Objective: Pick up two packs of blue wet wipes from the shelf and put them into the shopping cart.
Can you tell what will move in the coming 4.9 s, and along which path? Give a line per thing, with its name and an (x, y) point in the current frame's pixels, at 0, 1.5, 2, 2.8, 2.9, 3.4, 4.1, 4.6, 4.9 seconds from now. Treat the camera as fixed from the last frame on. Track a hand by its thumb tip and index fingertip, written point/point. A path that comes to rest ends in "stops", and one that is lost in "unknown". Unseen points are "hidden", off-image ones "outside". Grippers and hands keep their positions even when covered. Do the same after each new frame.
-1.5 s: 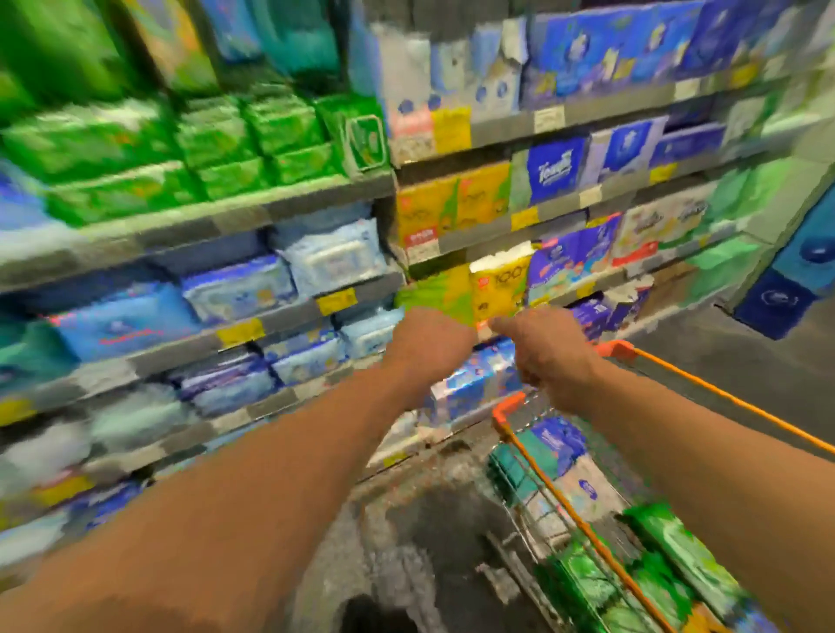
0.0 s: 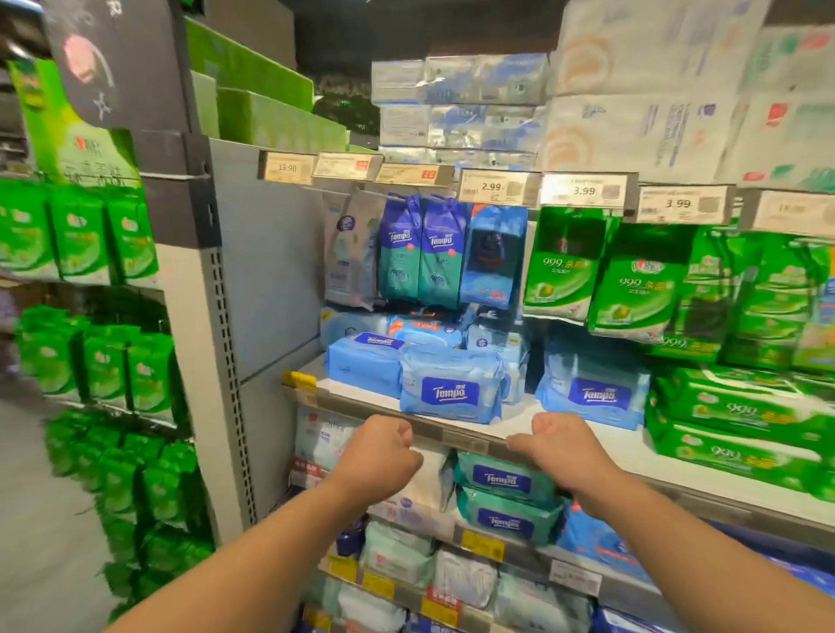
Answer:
light blue Tempo wet wipes pack: (450, 385) (401, 365) (328, 379) (291, 402) (285, 403) (277, 410) (384, 434) (587, 544) outside
light blue Tempo wet wipes pack: (367, 362) (367, 362) (367, 362) (369, 359) (368, 360) (365, 353) (417, 361) (632, 417) outside
left hand: (412, 463)/(397, 453) (398, 368)/(376, 351) (309, 376)/(296, 354) (273, 401)/(266, 374) (266, 402)/(262, 376) (259, 409)/(253, 383) (365, 438)/(382, 406) (558, 541)/(553, 463) outside
right hand: (508, 442)/(543, 446) (434, 369)/(444, 356) (395, 347)/(406, 364) (364, 345)/(386, 362) (366, 343)/(384, 363) (358, 330)/(373, 346) (418, 366)/(436, 359) (671, 458)/(660, 425) outside

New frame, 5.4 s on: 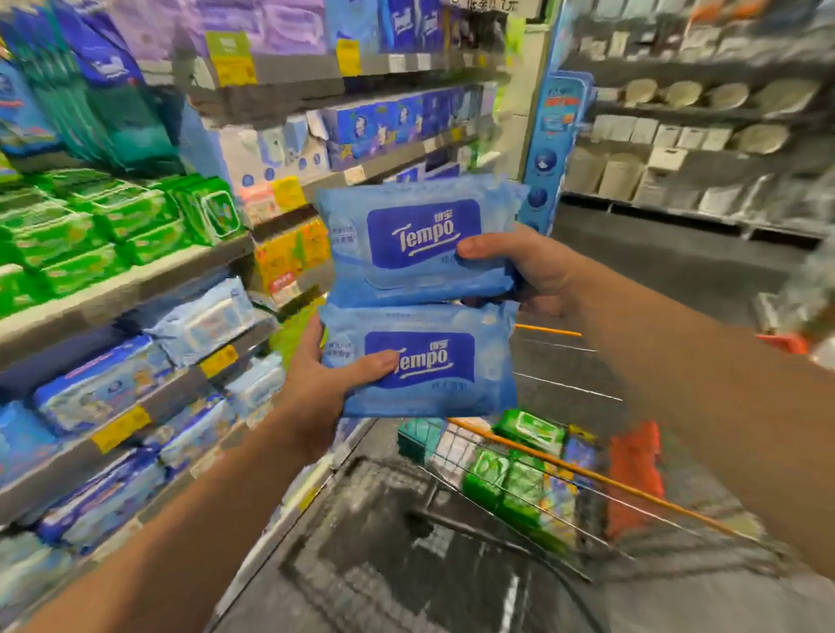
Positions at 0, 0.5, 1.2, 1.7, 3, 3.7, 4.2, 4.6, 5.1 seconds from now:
light blue Tempo wet wipes pack: (417, 359) (528, 340) (504, 422) (471, 411) stops
light blue Tempo wet wipes pack: (420, 239) (552, 245) (528, 340) hidden (493, 414) (481, 396) (468, 391) stops
left hand: (406, 380)/(366, 319) (517, 315)/(501, 291) (488, 372)/(480, 362) (475, 382)/(465, 370) (473, 368)/(471, 376) (468, 374)/(463, 362) (458, 367)/(453, 358) (459, 372)/(452, 365) (500, 382)/(480, 386)
right hand: (457, 258)/(437, 240) (574, 256)/(565, 243) (533, 329)/(529, 347) unknown

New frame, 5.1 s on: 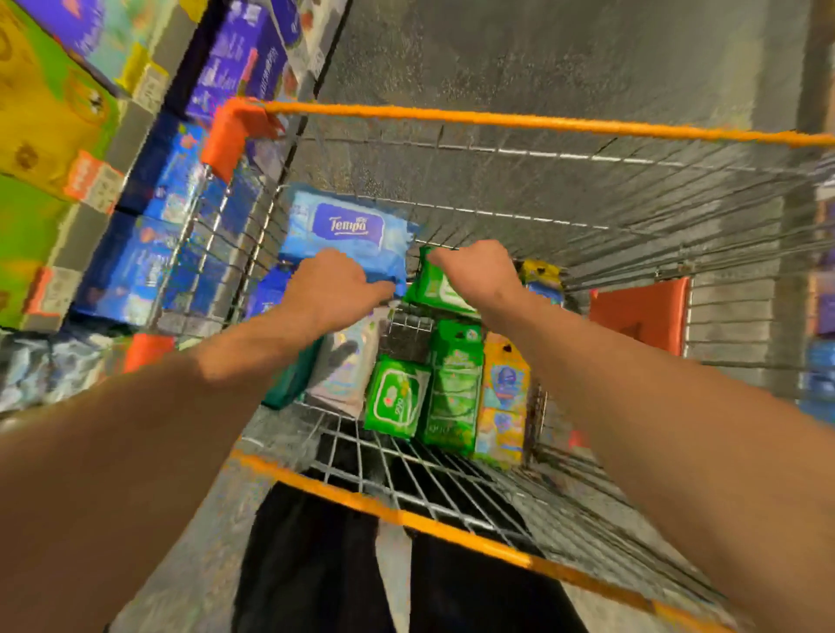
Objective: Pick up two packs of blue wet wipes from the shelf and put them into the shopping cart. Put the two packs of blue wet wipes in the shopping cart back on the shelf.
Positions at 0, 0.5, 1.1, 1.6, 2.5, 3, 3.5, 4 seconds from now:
light blue Tempo wet wipes pack: (348, 232) (348, 232) (348, 232) (348, 232) (348, 232) (348, 232) (348, 232) (356, 249)
left hand: (389, 281)/(344, 306) (139, 245)/(141, 278) unknown
right hand: (434, 260)/(443, 274) (264, 189)/(278, 205) unknown

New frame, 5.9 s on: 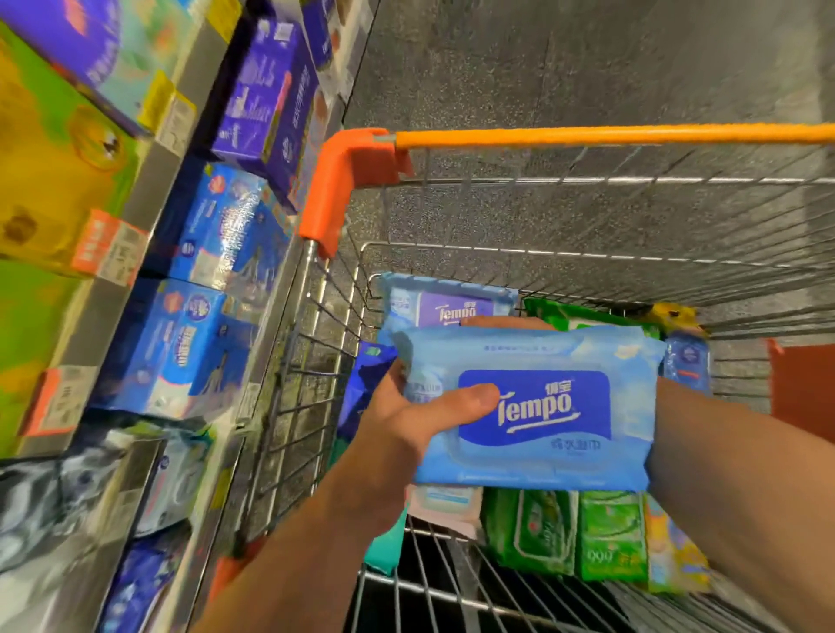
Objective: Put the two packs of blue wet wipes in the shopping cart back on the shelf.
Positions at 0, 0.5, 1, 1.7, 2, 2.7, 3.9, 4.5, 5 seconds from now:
light blue Tempo wet wipes pack: hidden hidden (494, 305) (661, 298) outside hidden hidden hidden hidden
light blue Tempo wet wipes pack: (524, 407) (531, 396) (553, 440) (567, 470) (617, 470) hidden hidden hidden hidden
left hand: (497, 405)/(487, 356) (494, 394)/(471, 346) (522, 447)/(499, 375) (623, 552)/(533, 385) outside/(551, 425) unknown

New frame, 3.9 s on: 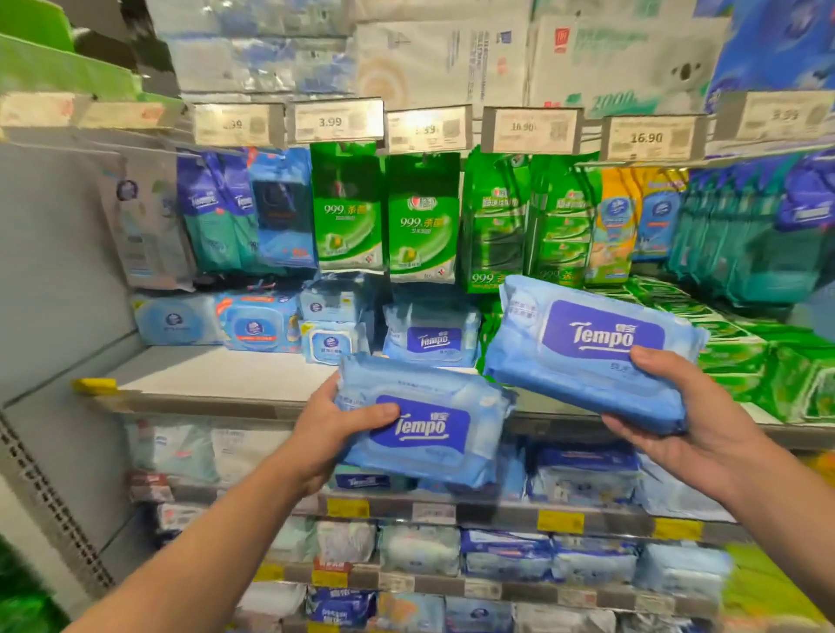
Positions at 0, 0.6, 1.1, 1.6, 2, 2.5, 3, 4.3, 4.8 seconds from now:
light blue Tempo wet wipes pack: (594, 350) (599, 327) (511, 335) (422, 315) (422, 313) (404, 314) (400, 313) hidden hidden
light blue Tempo wet wipes pack: (420, 422) (441, 347) (409, 359) (428, 369) (428, 369) (428, 369) (428, 369) hidden hidden
left hand: (405, 425)/(388, 382) (438, 348)/(414, 323) (419, 360)/(381, 316) (394, 350)/(374, 309) (397, 316)/(390, 305) (414, 355)/(355, 294) (414, 351)/(360, 297) (744, 580)/(700, 571) outside
right hand: (632, 354)/(618, 347) (635, 332)/(620, 335) (539, 345)/(522, 346) (442, 314)/(442, 318) (441, 326)/(468, 301) (432, 319)/(459, 293) (438, 320)/(456, 305) outside outside

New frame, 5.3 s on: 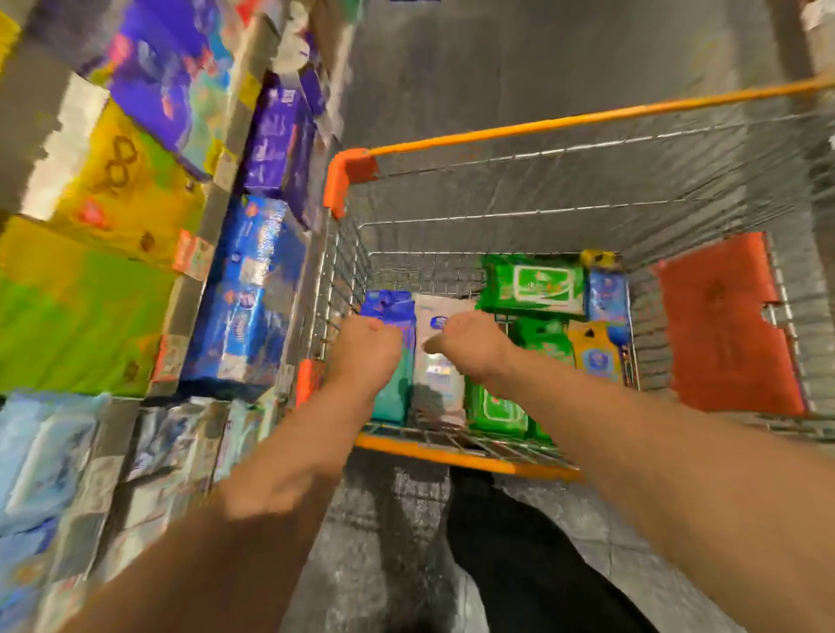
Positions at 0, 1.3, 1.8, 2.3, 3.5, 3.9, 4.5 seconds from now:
teal and dark blue Tempo hanging wipes pack: (391, 355) (403, 283) (405, 273) (407, 279) (361, 334) outside hidden
teal and dark blue Tempo hanging wipes pack: hidden (385, 390) (385, 390) (390, 387) (434, 323) hidden hidden
left hand: (396, 333)/(395, 345) (381, 266)/(378, 278) (380, 261)/(376, 269) (382, 270)/(373, 269) (322, 344)/(306, 314) outside unknown
right hand: (435, 320)/(436, 328) (413, 249)/(419, 264) (400, 340)/(383, 345) (409, 326)/(401, 332) (445, 328)/(424, 292) unknown

